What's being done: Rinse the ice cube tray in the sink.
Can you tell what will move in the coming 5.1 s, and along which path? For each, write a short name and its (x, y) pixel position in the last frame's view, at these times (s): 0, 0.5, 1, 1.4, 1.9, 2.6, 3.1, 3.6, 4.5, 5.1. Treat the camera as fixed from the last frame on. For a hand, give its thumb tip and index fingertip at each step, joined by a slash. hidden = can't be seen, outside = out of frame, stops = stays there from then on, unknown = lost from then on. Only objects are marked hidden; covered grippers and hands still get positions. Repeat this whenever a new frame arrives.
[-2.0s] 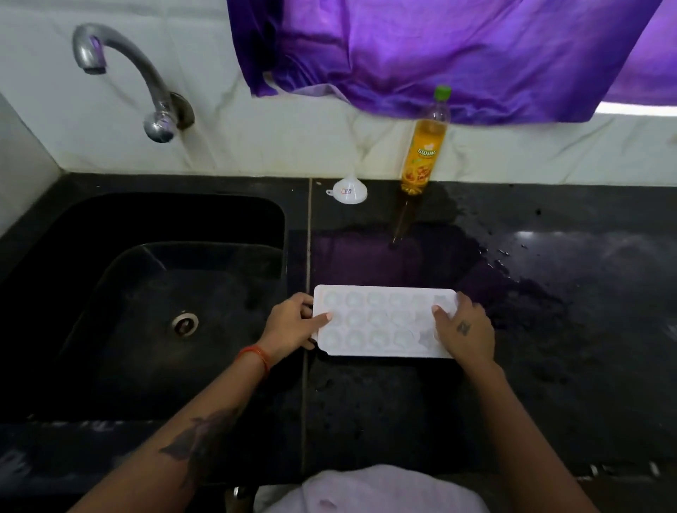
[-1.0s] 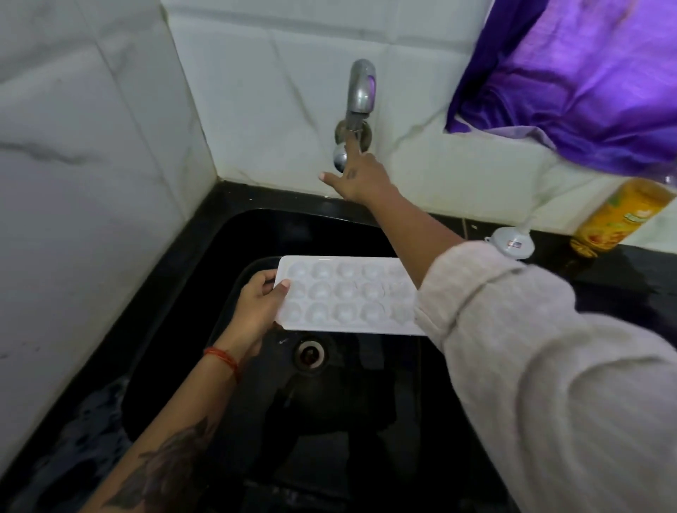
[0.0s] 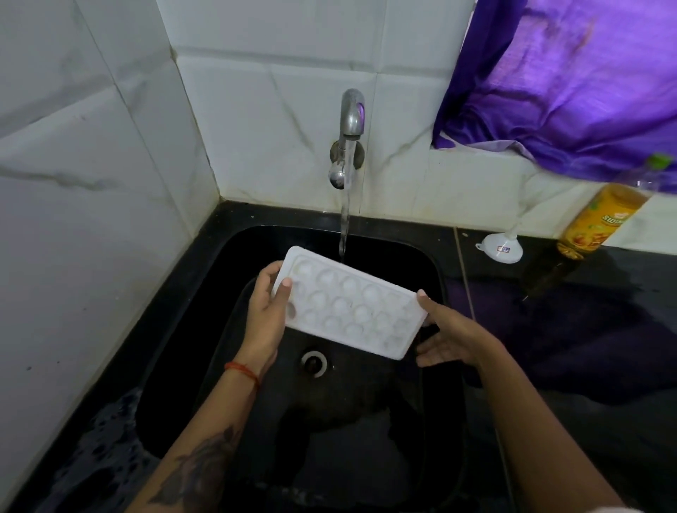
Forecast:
white ice cube tray: (349, 303) (372, 276) (348, 260) (363, 271) (326, 267) (349, 260) (374, 272) (321, 258) (305, 257) (333, 288)
left hand: (289, 278)/(292, 263) (290, 266)/(301, 259) (294, 286)/(299, 285) (305, 272)/(302, 268) (264, 268)/(262, 257) (259, 251)/(298, 275) (315, 263)/(326, 250) (271, 294)/(275, 279) (236, 253)/(238, 245) (266, 282)/(272, 274)
right hand: (415, 292)/(411, 328) (430, 292)/(435, 276) (383, 266)/(397, 226) (414, 290)/(412, 267) (376, 295)/(386, 274) (408, 267)/(411, 240) (438, 283)/(438, 269) (357, 235)/(367, 208) (366, 265)/(374, 252) (333, 170)/(342, 184)

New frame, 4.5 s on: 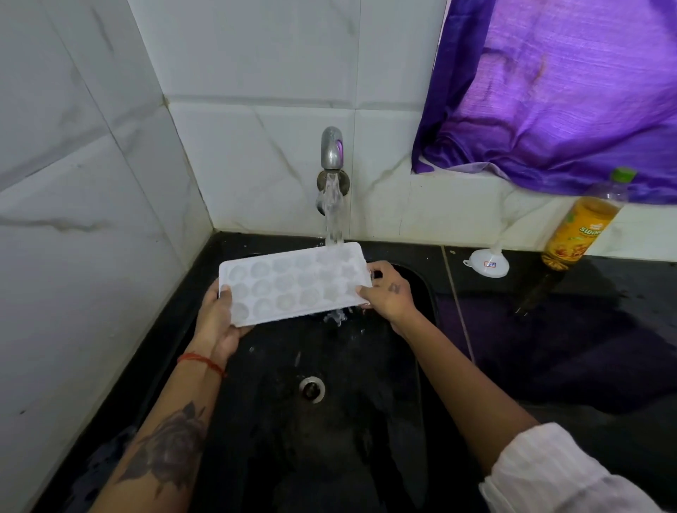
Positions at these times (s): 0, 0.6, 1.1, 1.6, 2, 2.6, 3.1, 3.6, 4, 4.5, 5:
white ice cube tray: (295, 283) (325, 313) (319, 315) (331, 311) (344, 314) (345, 308) (350, 306) (344, 286) (337, 324) (366, 346) (565, 394)
left hand: (229, 284)/(230, 275) (259, 310)/(266, 302) (252, 312)/(258, 304) (266, 321)/(273, 311) (296, 356)/(303, 353) (305, 357)/(313, 338) (299, 345)/(284, 311) (292, 326)/(263, 288) (296, 349)/(277, 320) (307, 342)/(306, 335) (483, 375)/(468, 352)
right hand: (356, 288)/(363, 274) (320, 199)/(329, 211) (315, 194)/(319, 206) (375, 305)/(374, 300) (381, 294)/(380, 279) (390, 299)/(375, 275) (404, 302)/(389, 280) (406, 293)/(397, 273) (395, 328)/(386, 307) (421, 348)/(426, 331) (629, 414)/(627, 401)

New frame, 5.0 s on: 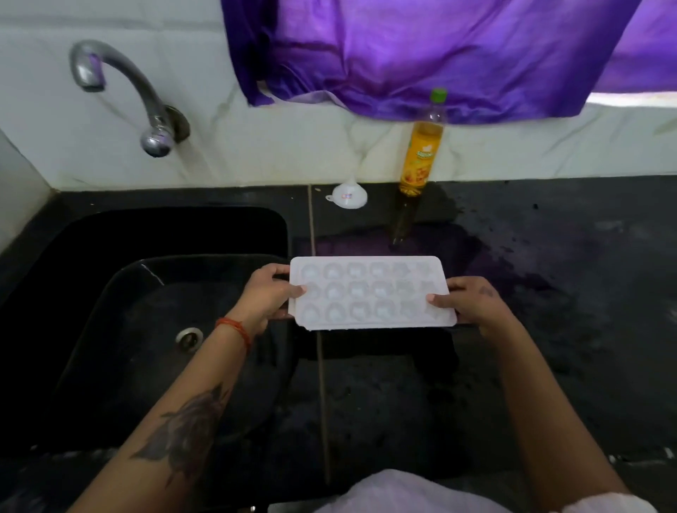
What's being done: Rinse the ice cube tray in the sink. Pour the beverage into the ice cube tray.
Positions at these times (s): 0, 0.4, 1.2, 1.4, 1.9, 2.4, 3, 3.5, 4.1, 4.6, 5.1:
white ice cube tray: (371, 292) (413, 316) stops
bottle of orange beverage: (422, 150) (422, 150) (423, 146) (423, 148) (445, 206) (455, 220) stops
green bottle cap: (438, 96) (438, 96) (438, 94) (438, 95) (469, 143) (482, 160) (494, 159) (490, 155) (487, 155) (491, 154) (498, 149)
left hand: (305, 288)/(297, 271) (352, 317)/(336, 302) (397, 268)/(381, 233) (396, 268)/(381, 234) (402, 261)/(386, 229) (479, 224)/(445, 178) (489, 210)/(459, 174) (486, 211)/(456, 170) (485, 211)/(456, 178) (480, 214)/(454, 178) (477, 217)/(455, 183)
right hand: (426, 301)/(431, 292) (466, 320)/(471, 314) (411, 144)/(442, 129) (408, 143)/(437, 132) (430, 203)/(460, 180) (478, 161)/(505, 142) (477, 164)/(459, 154) (467, 162)/(460, 147) (463, 161)/(467, 159) (471, 162)/(463, 154) (474, 162)/(463, 145)

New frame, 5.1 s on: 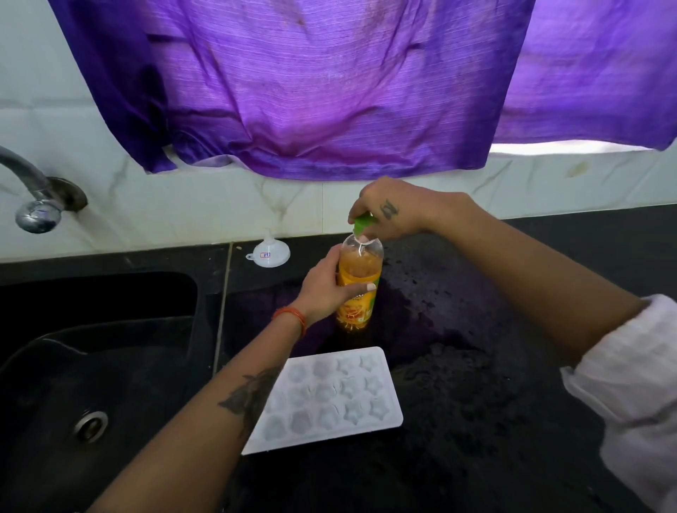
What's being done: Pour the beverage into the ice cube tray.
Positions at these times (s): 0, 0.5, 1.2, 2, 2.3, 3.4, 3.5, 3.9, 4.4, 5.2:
green bottle cap: (364, 224) (364, 224) (367, 222) (403, 336) stops
small white funnel: (270, 253) (270, 253) (270, 253) (270, 253) (270, 253) (263, 250) (263, 270) (288, 336) (305, 318) (249, 343)
left hand: (372, 283)/(354, 246) (373, 285)/(357, 241) (378, 284)/(351, 247) (351, 313)/(337, 286) (299, 286)/(293, 263) (257, 268)/(253, 241) (254, 289)/(250, 264) (273, 355)/(284, 339) (288, 326)/(290, 330) (218, 346)/(220, 347)
right hand: (352, 233)/(347, 213) (362, 228)/(345, 222) (355, 235)/(356, 217) (393, 349)/(396, 327) (345, 302)/(379, 247) (332, 294)/(376, 251) (341, 296)/(388, 262) (308, 324)/(310, 312) (324, 329)/(331, 317) (330, 286)/(380, 245)

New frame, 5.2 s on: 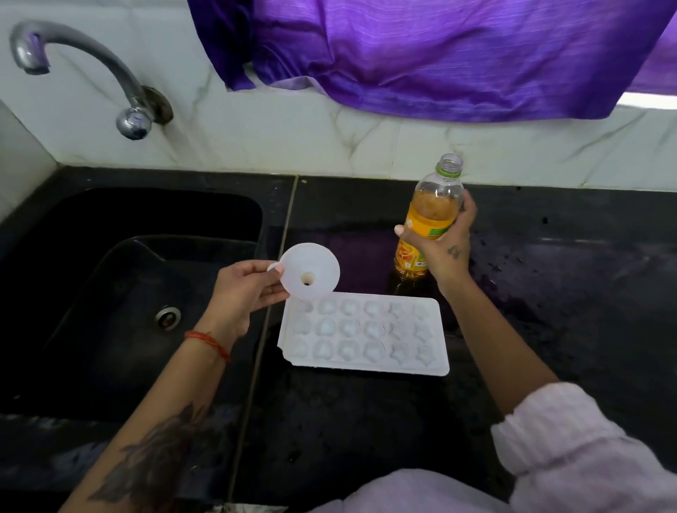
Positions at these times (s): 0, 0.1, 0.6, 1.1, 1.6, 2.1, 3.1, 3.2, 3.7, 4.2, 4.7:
bottle of orange beverage: (428, 219) (428, 218) (428, 220) (399, 223) (378, 254) (386, 256) (390, 257) (395, 259) (416, 266) (411, 266) (432, 268)
small white funnel: (309, 271) (304, 271) (301, 282) (301, 290) (299, 287) (298, 288) (313, 276) (319, 277) (324, 282) (322, 280) (345, 277)
left hand: (282, 267)/(283, 268) (277, 271)/(277, 273) (273, 286)/(272, 287) (273, 291)/(274, 290) (271, 289)/(273, 288) (271, 290)/(271, 290) (284, 278)/(285, 280) (291, 280)/(291, 281) (296, 283)/(296, 284) (293, 282)/(294, 282) (316, 278)/(317, 279)
right hand: (397, 228)/(458, 194) (395, 227)/(451, 195) (399, 228)/(441, 195) (380, 250)/(401, 201) (379, 275)/(376, 229) (373, 274)/(364, 230) (388, 283)/(386, 233) (392, 283)/(390, 234) (407, 280)/(396, 236) (404, 286)/(395, 238) (422, 289)/(417, 242)

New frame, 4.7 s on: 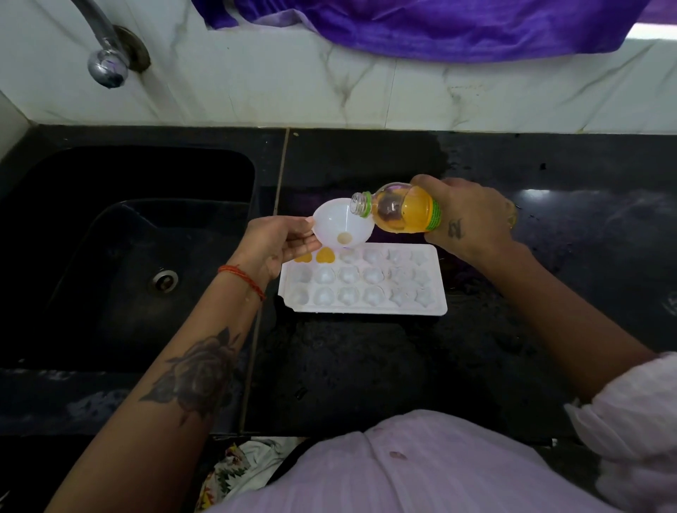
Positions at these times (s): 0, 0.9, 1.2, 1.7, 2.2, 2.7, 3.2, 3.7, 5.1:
bottle of orange beverage: (431, 209) (439, 214) (449, 211) (477, 222) (473, 221) (485, 222) (509, 226) (501, 226) (532, 235)
small white funnel: (343, 223) (348, 225) (362, 219) (374, 227) (372, 228) (393, 223) (403, 229) (404, 227) (430, 227)
left hand: (314, 225)/(315, 226) (318, 226)/(320, 225) (330, 221)/(333, 221) (344, 227)/(347, 228) (343, 227)/(346, 227) (363, 222)/(365, 223) (372, 226)/(375, 227) (373, 224)/(376, 224) (401, 225)/(401, 226)
right hand: (421, 232)/(415, 184) (430, 236)/(424, 188) (443, 238)/(439, 187) (459, 235)/(457, 190) (457, 238)/(454, 189) (467, 243)/(471, 192) (493, 234)/(487, 189) (480, 243)/(486, 191) (514, 245)/(517, 197)

